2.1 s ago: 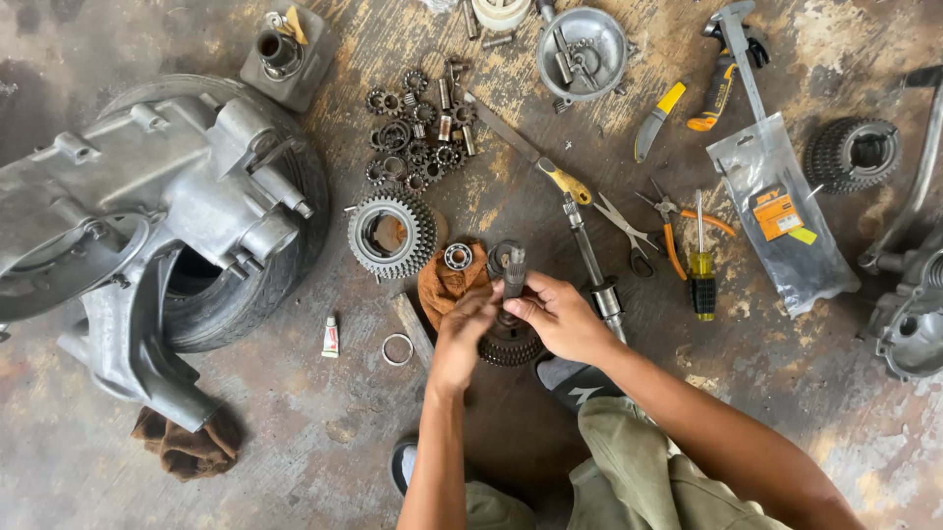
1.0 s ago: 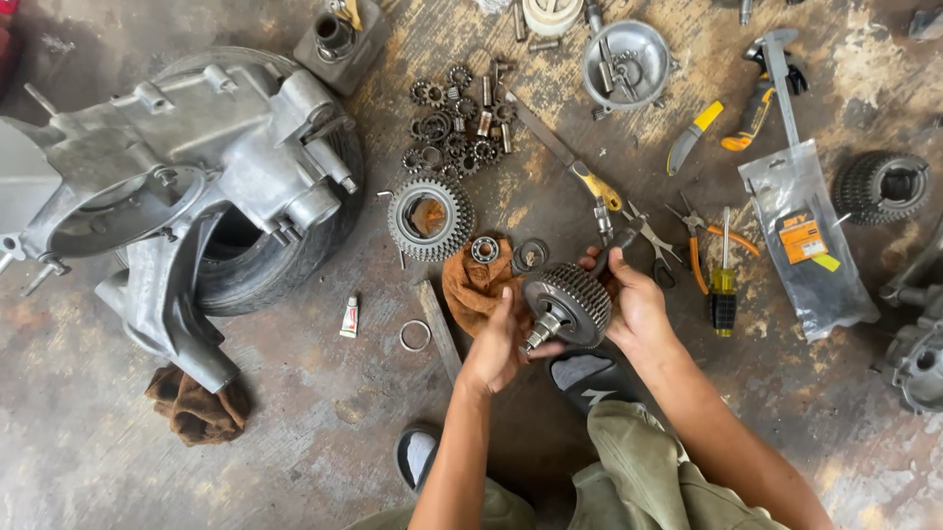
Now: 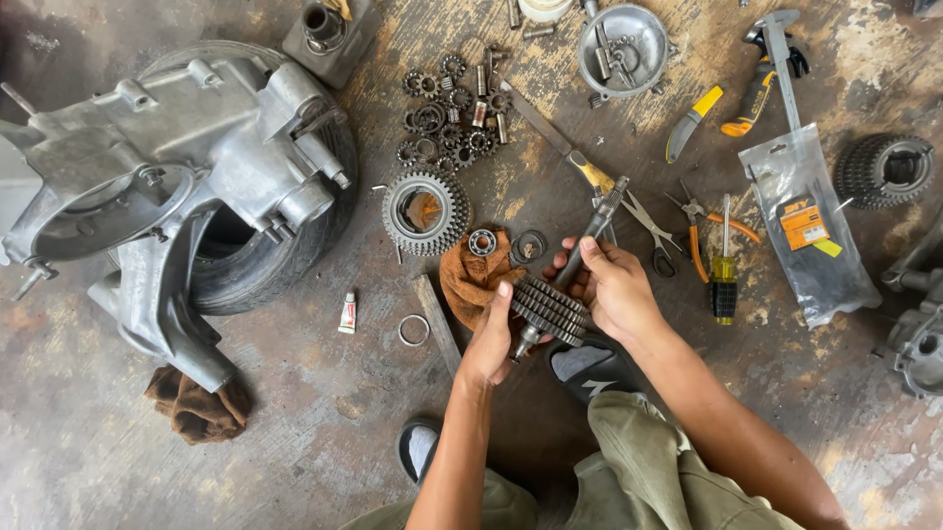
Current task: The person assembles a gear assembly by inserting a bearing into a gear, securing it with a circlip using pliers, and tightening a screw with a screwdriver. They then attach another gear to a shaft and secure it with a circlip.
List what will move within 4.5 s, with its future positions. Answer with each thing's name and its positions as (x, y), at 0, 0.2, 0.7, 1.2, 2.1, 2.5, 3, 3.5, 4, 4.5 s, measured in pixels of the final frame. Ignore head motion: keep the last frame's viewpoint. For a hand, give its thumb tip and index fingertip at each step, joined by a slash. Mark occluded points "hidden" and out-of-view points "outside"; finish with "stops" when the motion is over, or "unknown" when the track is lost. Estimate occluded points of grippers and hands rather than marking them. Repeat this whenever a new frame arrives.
steel gear cluster on shaft: (550, 311) (550, 311) (534, 324) (511, 331) (494, 320) (505, 316) (503, 318) (510, 318) (498, 306) (496, 294)
left hand: (516, 278)/(532, 282) (504, 274)/(528, 284) (502, 280)/(526, 296) (479, 295)/(506, 305) (478, 292)/(465, 303) (505, 304)/(466, 316) (491, 306)/(467, 315) (479, 295)/(463, 293) (423, 284)/(428, 283) (542, 314)/(450, 288)
right hand: (589, 237)/(569, 242) (584, 237)/(565, 244) (572, 254)/(553, 252) (514, 266)/(515, 264) (511, 266)/(521, 276) (507, 264)/(520, 268) (502, 270)/(520, 274) (537, 300)/(538, 284) (662, 249)/(643, 213) (538, 265)/(514, 247)

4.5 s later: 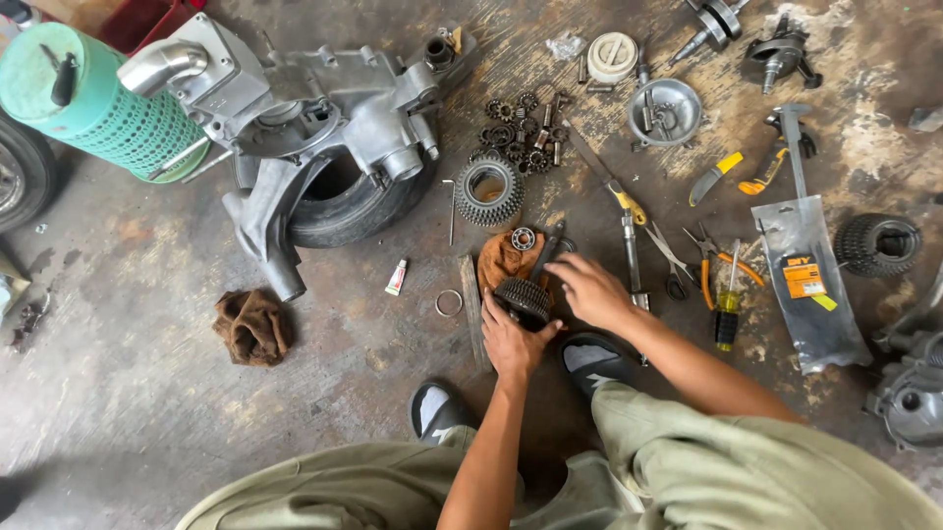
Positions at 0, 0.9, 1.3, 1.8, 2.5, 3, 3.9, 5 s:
steel gear cluster on shaft: (525, 300) (530, 274) (515, 286) (443, 261) (366, 337) (364, 423) (289, 328) (610, 271)
orange-handled circlip pliers: (715, 261) (715, 261) (715, 261) (715, 261) (715, 261) (715, 261) (715, 261) (700, 282)
left hand: (559, 327)/(486, 291) (547, 331)/(496, 241) (539, 353)/(472, 234) (477, 372)/(378, 147) (387, 437)/(316, 259) (414, 518)/(282, 379) (337, 379)/(245, 335) (626, 340)/(561, 254)
right hand: (564, 287)/(547, 267) (575, 277)/(565, 258) (564, 283)/(555, 245) (513, 269)/(494, 228) (420, 384)/(442, 360) (449, 448)/(426, 423) (458, 310)/(452, 307) (685, 310)/(700, 298)

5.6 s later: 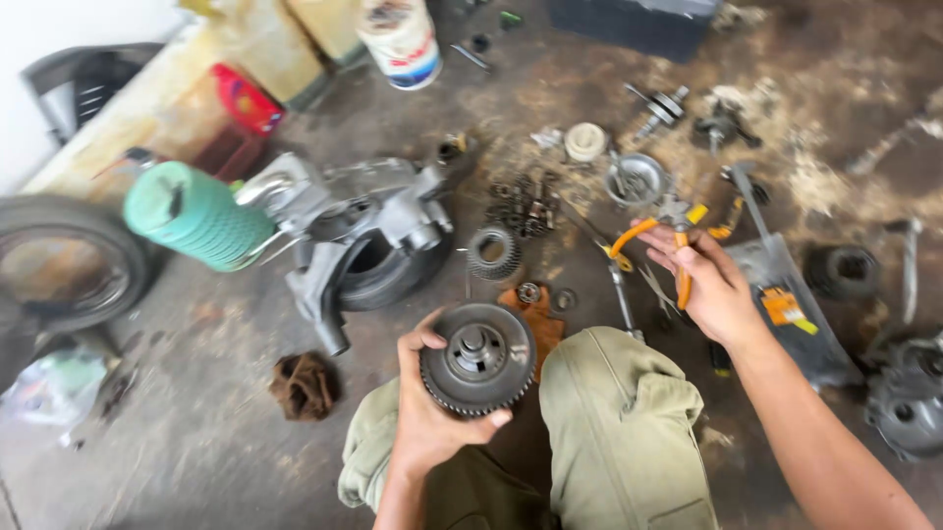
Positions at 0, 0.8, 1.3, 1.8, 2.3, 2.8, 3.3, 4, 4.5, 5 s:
steel gear cluster on shaft: (477, 358) (446, 399) (448, 405) (450, 413) stops
orange-handled circlip pliers: (667, 240) (526, 316) (500, 325) (546, 338) (449, 419) (448, 422) (457, 424) (446, 436) (427, 443) (412, 441)
left hand: (507, 418)/(440, 345) (486, 441)/(410, 396) (490, 449)/(401, 382) (502, 461)/(401, 380) (500, 463)/(421, 364) (459, 440)/(443, 395) (470, 457)/(447, 380) (458, 443)/(449, 403) (461, 440)/(445, 395) (471, 431)/(452, 393)
right hand: (684, 257)/(666, 239) (561, 351)/(531, 300) (553, 347)/(548, 322) (582, 303)/(567, 224) (519, 357)/(472, 326) (507, 382)/(484, 335) (518, 390)/(491, 328) (506, 410)/(485, 347) (480, 426)/(447, 352) (486, 433)/(432, 326)

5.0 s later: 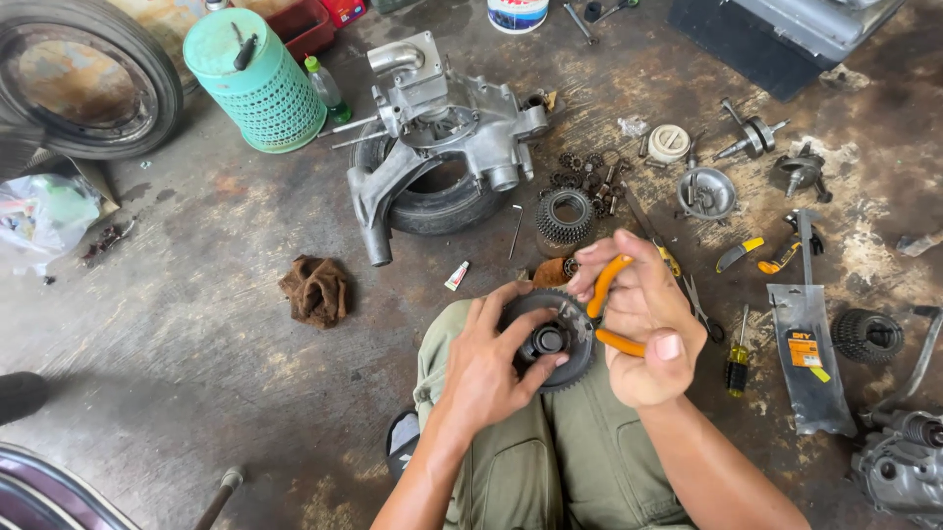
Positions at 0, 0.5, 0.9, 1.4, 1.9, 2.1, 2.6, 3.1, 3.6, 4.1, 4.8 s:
steel gear cluster on shaft: (548, 339) (545, 343) (547, 344) (543, 342) (545, 343) (545, 341) (545, 341) (545, 341) (547, 349) (542, 350) (558, 357)
orange-handled circlip pliers: (603, 315) (612, 339) (609, 321) (604, 336) (594, 347) (593, 350) (589, 355) (599, 345) (605, 335) (582, 311) (568, 309)
left hand: (560, 357)/(552, 317) (562, 398)/(545, 313) (550, 411)/(547, 317) (572, 385)/(550, 305) (555, 366)/(546, 317) (554, 363)/(546, 319) (557, 368)/(550, 324) (558, 370)/(542, 326) (570, 367)/(544, 331) (571, 352)/(508, 327) (468, 336)/(485, 273)
right hand: (667, 330)/(614, 227) (655, 359)/(645, 285) (652, 324)/(639, 263) (656, 367)/(646, 270) (615, 389)/(626, 308) (618, 388)/(637, 316) (617, 404)/(633, 333) (658, 371)/(652, 302) (663, 369)/(622, 296) (619, 314)/(560, 294) (599, 306)/(533, 306)

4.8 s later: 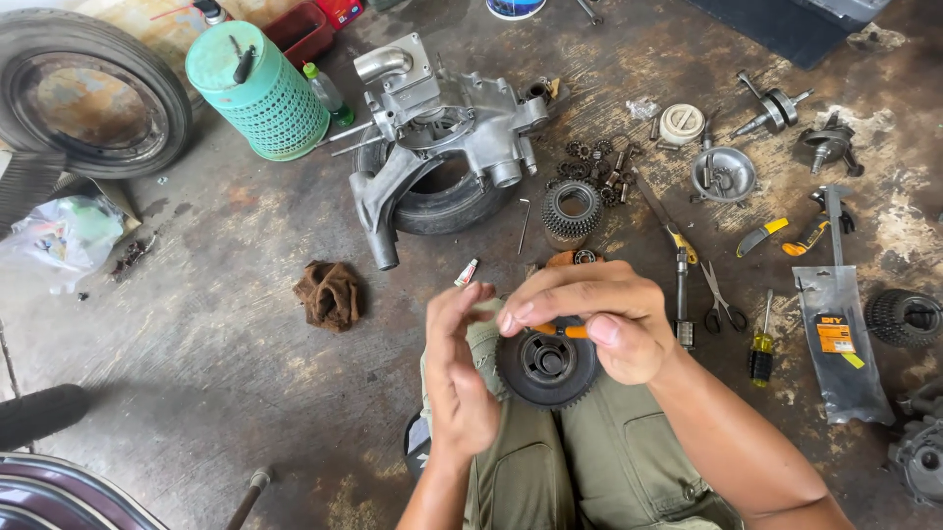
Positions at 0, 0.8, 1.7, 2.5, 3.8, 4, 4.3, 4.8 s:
orange-handled circlip pliers: (560, 327) (581, 305) (583, 304) (573, 298) (566, 300) (573, 302) (563, 308) (547, 309)
left hand: (460, 356)/(480, 286) (545, 287)/(566, 337) (527, 269)/(533, 328) (503, 269)/(509, 325) (489, 258)/(501, 318) (495, 267)/(502, 325) (486, 266)/(496, 321) (467, 272)/(487, 322)
right hand: (591, 324)/(525, 323) (620, 293)/(590, 305) (634, 282)/(631, 337) (602, 276)/(605, 338) (596, 283)/(594, 346) (607, 285)/(611, 347) (594, 285)/(601, 353) (570, 292)/(570, 348)

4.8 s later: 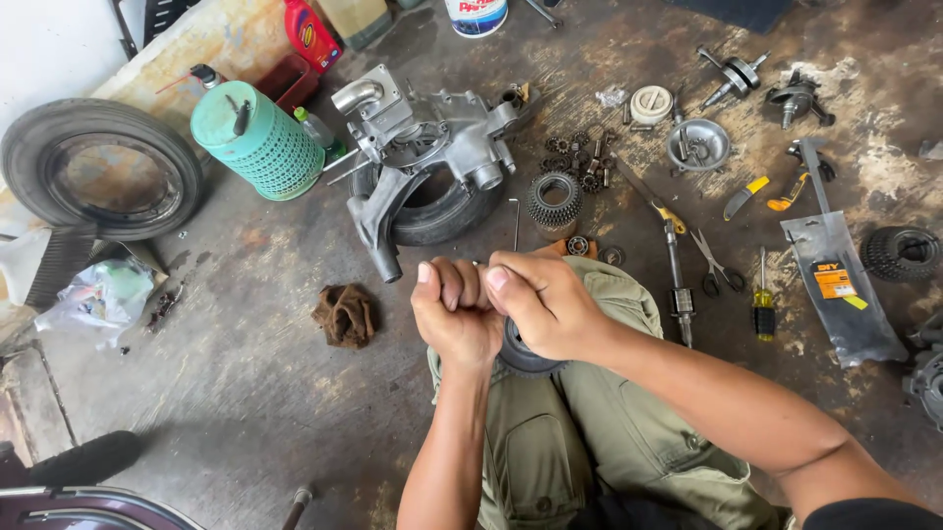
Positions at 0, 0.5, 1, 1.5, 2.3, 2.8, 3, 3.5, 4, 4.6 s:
steel gear cluster on shaft: (530, 339) (534, 346) (534, 337) (532, 342) (557, 331) (557, 331) (557, 331) (507, 344) (498, 345) (497, 344)
orange-handled circlip pliers: (485, 283) (474, 298) (506, 265) (607, 251) (601, 286) stops
yellow and black screwdriver: (763, 303) (763, 303) (763, 303) (763, 303) (751, 304) (756, 312) (756, 311) (660, 341) (611, 354) (599, 361)
left hand: (421, 264)/(448, 307) (569, 344)/(511, 301) (558, 326)/(499, 287) (542, 322)/(526, 299) (795, 305)/(790, 265) (751, 307)/(754, 277) (734, 279)/(741, 235) (472, 297)/(511, 297) (497, 321)/(503, 331) (487, 304)/(507, 301)
right hand: (495, 264)/(509, 313) (471, 303)/(473, 332) (510, 288)/(467, 217) (598, 246)/(613, 224) (704, 307)/(722, 291) (714, 330)/(740, 314) (700, 333)/(725, 308) (647, 369)/(642, 332) (631, 364)/(607, 338) (624, 371)/(597, 341)

